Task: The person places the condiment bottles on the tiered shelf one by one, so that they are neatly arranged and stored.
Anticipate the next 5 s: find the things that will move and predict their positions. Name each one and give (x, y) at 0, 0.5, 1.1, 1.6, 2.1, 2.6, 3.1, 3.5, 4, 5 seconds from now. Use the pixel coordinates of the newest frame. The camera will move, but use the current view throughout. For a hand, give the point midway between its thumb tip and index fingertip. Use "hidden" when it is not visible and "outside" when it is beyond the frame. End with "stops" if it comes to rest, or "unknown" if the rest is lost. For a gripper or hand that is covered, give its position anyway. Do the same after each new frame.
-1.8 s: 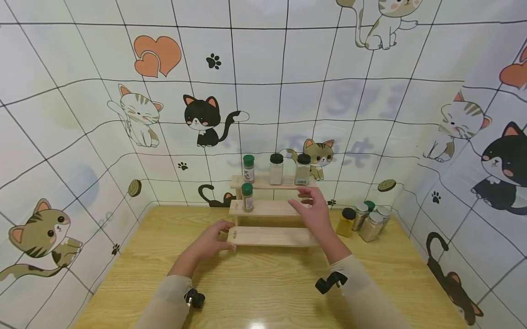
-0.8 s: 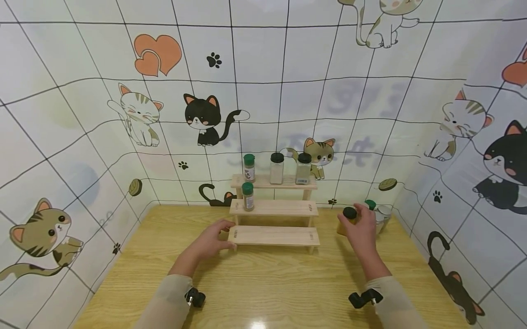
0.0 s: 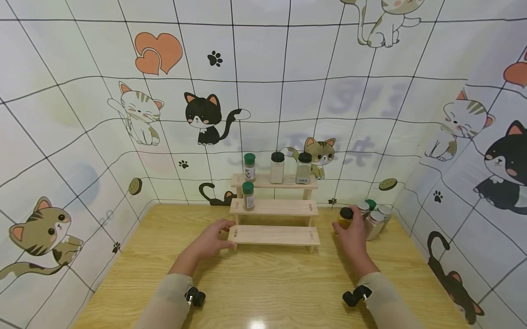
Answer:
black-capped jar of yellow spice: (345, 219) (345, 218) (343, 208) (333, 197) (307, 192) (286, 193) (277, 196) stops
right hand: (345, 215) (343, 216) (341, 204) (331, 192) (306, 187) (285, 188) (275, 190) (275, 190) (276, 190) (315, 202)

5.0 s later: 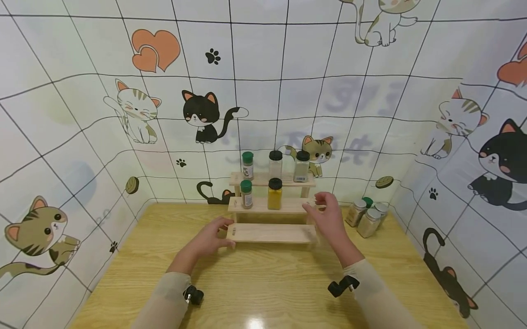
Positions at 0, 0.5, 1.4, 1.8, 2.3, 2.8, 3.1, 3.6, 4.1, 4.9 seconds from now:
silver-capped jar of pale powder: (369, 223) (369, 222) (369, 220) (368, 220) (352, 222) (343, 211) (336, 203) (313, 195) (302, 195) (302, 196)
right hand: (313, 200) (355, 205) (370, 214) (369, 216) (353, 216) (345, 203) (337, 196) (314, 187) (303, 186) (300, 188)

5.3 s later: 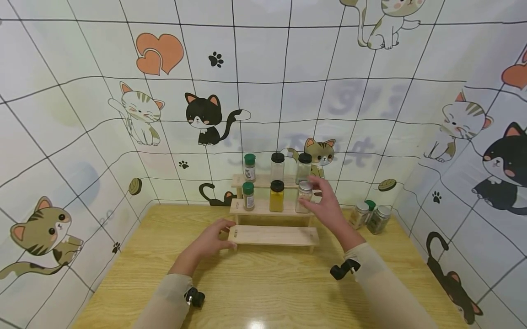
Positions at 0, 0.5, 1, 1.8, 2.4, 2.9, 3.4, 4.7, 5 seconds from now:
silver-capped jar of dark herbs: (379, 219) (379, 219) (379, 219) (380, 219) (378, 220) (365, 219) (345, 220) (277, 218) (265, 218)
right hand: (308, 189) (338, 195) (381, 200) (386, 213) (381, 214) (367, 213) (347, 213) (279, 211) (266, 211)

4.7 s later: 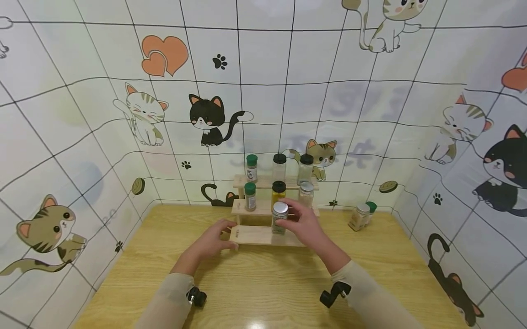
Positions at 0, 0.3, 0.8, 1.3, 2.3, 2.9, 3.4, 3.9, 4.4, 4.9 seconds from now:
silver-capped jar of dark herbs: (279, 218) (267, 218) (254, 222) (249, 226) stops
right hand: (280, 212) (267, 211) (254, 214) (249, 218) (257, 218) (297, 225) (333, 221) (362, 216) (366, 210) (364, 211)

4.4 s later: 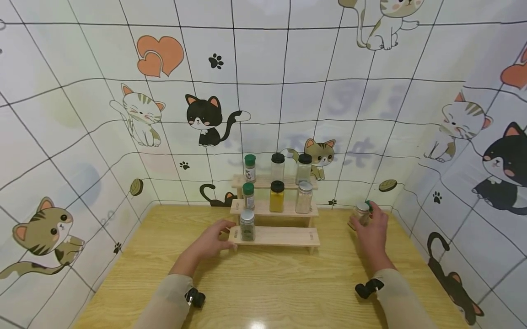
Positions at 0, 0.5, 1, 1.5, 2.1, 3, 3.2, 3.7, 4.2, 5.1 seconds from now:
silver-capped jar of tan spice: (361, 215) (359, 216) (347, 221) (340, 223) (324, 223) (286, 226) (282, 226) (277, 227) stops
right hand: (365, 210) (363, 210) (350, 217) (343, 218) (327, 217) (288, 220) (283, 221) (278, 223) (278, 223) (309, 216)

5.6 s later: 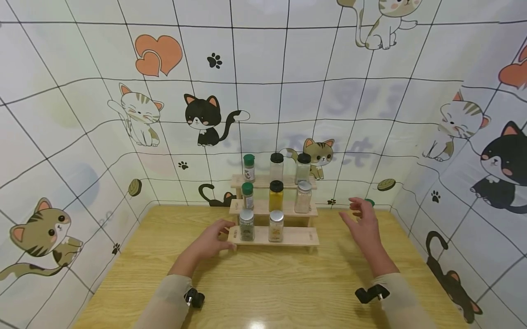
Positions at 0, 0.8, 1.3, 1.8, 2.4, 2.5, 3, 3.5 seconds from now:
small green-capped spice bottle: (370, 203) (370, 203) (366, 211) (354, 213) (338, 218) (336, 219) (311, 225) (305, 227)
right hand: (348, 206) (373, 203) (367, 205) (353, 208) (336, 213) (332, 214) (309, 221) (303, 223)

